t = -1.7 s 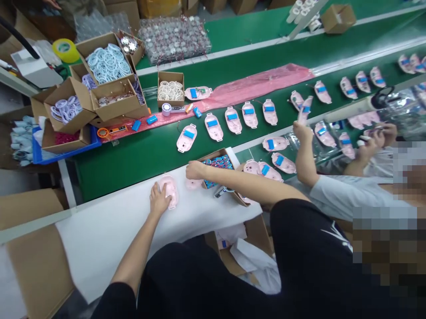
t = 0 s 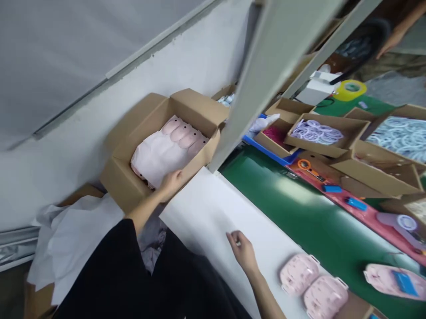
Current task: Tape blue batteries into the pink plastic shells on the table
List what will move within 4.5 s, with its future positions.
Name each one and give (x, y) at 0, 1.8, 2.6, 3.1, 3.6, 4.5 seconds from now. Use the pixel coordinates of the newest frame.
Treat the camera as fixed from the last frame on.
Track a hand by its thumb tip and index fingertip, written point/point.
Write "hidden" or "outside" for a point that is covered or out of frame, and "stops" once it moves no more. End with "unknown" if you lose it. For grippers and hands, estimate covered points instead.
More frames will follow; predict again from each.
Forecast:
pink plastic shell: (179, 132) (201, 213) (262, 231) (260, 227) stops
pink plastic shell: (188, 139) (263, 267) (281, 246) stops
pink plastic shell: (170, 126) (170, 126) (170, 126) (170, 126) (175, 125) outside
pink plastic shell: (197, 147) (197, 147) (197, 147) (197, 147) (198, 141) (250, 277)
left hand: (189, 180)/(191, 182) (217, 195)/(216, 192) (263, 220)/(266, 213) (161, 151)/(162, 152) (173, 134)/(172, 125) outside/(169, 290)
right hand: (229, 238)/(226, 240) (293, 272)/(288, 266) (307, 247)/(303, 240) (196, 217)/(195, 227) (188, 147)/(187, 146) (258, 298)/(255, 272)

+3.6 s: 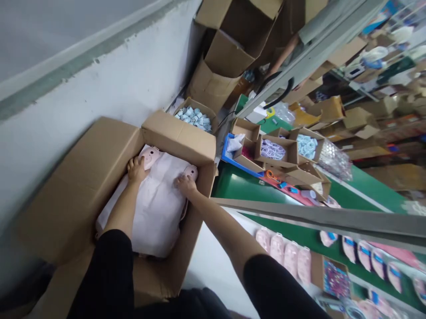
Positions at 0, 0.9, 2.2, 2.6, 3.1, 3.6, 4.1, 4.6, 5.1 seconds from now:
pink plastic shell: (148, 158) hidden outside outside outside outside (241, 230) (236, 230) (236, 230)
pink plastic shell: (189, 175) outside outside outside outside outside (251, 231) (251, 241) (249, 239)
white paper sheet: (153, 206) (153, 206) (153, 206) (153, 206) (153, 206) (153, 206) (153, 206) (170, 225) outside
right hand: (179, 186)/(175, 182) outside outside outside outside outside (258, 244)/(259, 236) (262, 281)/(257, 267) outside

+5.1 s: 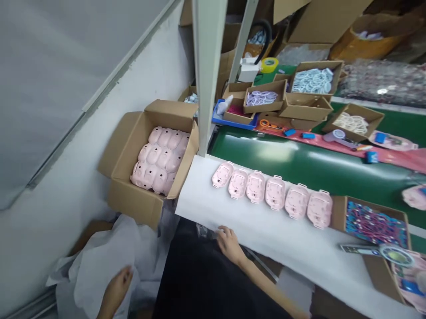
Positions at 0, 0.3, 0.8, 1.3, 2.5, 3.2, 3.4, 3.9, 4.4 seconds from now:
pink plastic shell: (164, 158) (164, 158) (166, 155) (143, 160) outside (307, 315) (302, 314) (299, 316) (277, 306)
pink plastic shell: (174, 161) (174, 161) (177, 157) (196, 171) outside (316, 308) (314, 307) (309, 306) (312, 315)
left hand: (133, 258)/(135, 255) (155, 169)/(156, 166) (165, 165)/(165, 155) (139, 160)/(138, 157) (300, 260)/(309, 242) (295, 253)/(306, 247) (290, 250)/(301, 251) (288, 252)/(292, 251) (273, 247)/(275, 242)
right hand: (218, 237)/(213, 232) (181, 182)/(179, 179) (170, 158)/(169, 158) (200, 174)/(195, 173) outside (366, 304)/(328, 291) (363, 303)/(324, 289) (355, 300)/(321, 291) (368, 312)/(326, 299)

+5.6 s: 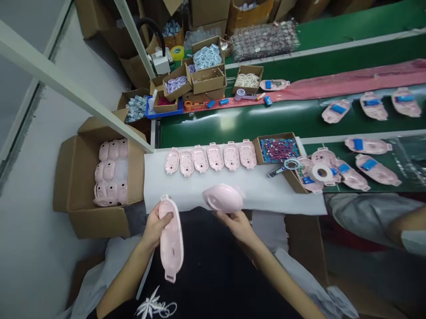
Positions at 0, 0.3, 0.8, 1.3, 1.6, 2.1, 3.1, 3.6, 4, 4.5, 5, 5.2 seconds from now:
pink plastic shell: (171, 239) (153, 183) (151, 169) (151, 166) (148, 161) stops
pink plastic shell: (223, 198) (193, 186) (168, 172) (161, 160) stops
pink plastic shell: (113, 192) (113, 192) (113, 192) (113, 192) (113, 192) (113, 192) (123, 192) (106, 193) (155, 206) (216, 234) (217, 233) (212, 232)
pink plastic shell: (122, 192) (122, 192) (122, 192) (122, 192) (122, 192) (122, 192) (132, 189) (157, 193) (198, 200) (255, 245) (251, 246) (249, 245)
left hand: (170, 211)/(167, 197) (148, 176)/(145, 174) (151, 164)/(152, 160) (150, 162)/(147, 156) (153, 165)/(154, 160) (163, 169)/(160, 162) (123, 181)/(122, 180) (97, 188)/(100, 185) (146, 182)/(153, 178) (226, 203)/(227, 194) (224, 198)/(227, 194) (220, 196)/(224, 192)
right hand: (220, 212)/(215, 205) (203, 190)/(193, 187) (173, 172)/(168, 172) (153, 162)/(158, 161) (154, 163)/(159, 162) (172, 170)/(173, 165) (112, 179)/(116, 180) unknown

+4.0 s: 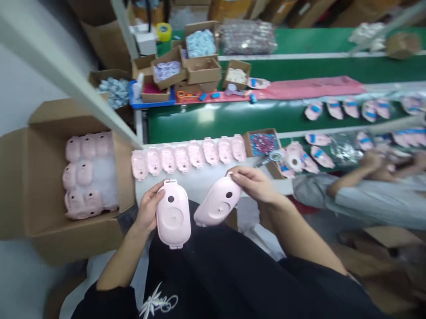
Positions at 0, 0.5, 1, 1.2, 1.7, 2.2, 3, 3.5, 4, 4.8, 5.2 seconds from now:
pink plastic shell: (173, 214) (240, 233) (237, 232) (232, 231) (231, 230) (241, 229) (242, 230) (240, 229) (237, 226) (233, 182) (228, 179)
pink plastic shell: (218, 201) (270, 234) (268, 236) (266, 235) (271, 235) (277, 236) (279, 236) (271, 233) (268, 231) (247, 176) (243, 178)
left hand: (165, 190)/(166, 182) (259, 203)/(249, 192) (251, 197)/(248, 191) (247, 196)/(244, 190) (244, 194)/(242, 188) (256, 194)/(258, 190) (255, 196)/(257, 191) (253, 196)/(257, 190) (255, 196)/(246, 187) (236, 194)/(243, 195) (235, 192)/(241, 190)
right hand: (231, 179)/(227, 181) (297, 196)/(286, 202) (297, 197)/(286, 200) (296, 197)/(282, 198) (308, 197)/(286, 198) (318, 199)/(288, 199) (318, 199)/(288, 198) (303, 195)/(279, 194) (293, 197)/(277, 198) (261, 189)/(254, 187) (257, 191)/(251, 188)

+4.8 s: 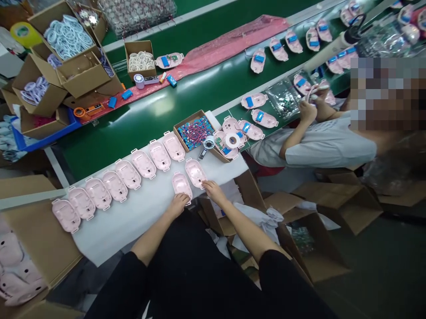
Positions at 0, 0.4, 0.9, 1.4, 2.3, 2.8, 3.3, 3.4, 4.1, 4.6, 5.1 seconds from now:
pink plastic shell: hidden hidden (14, 297) (14, 297) hidden hidden (134, 285) (139, 304) (141, 306) (144, 307) (137, 311)
pink plastic shell: hidden hidden (37, 279) (37, 279) (49, 274) (62, 268) (177, 275) (188, 279) (188, 284) (193, 275) (190, 288)
left hand: (183, 203)/(191, 200) (183, 200)/(189, 195) (181, 209)/(188, 203) (60, 286)/(68, 285) unknown
right hand: (205, 187)/(200, 186) (203, 190)/(198, 188) (204, 195)/(198, 190) (123, 247)/(127, 244) unknown

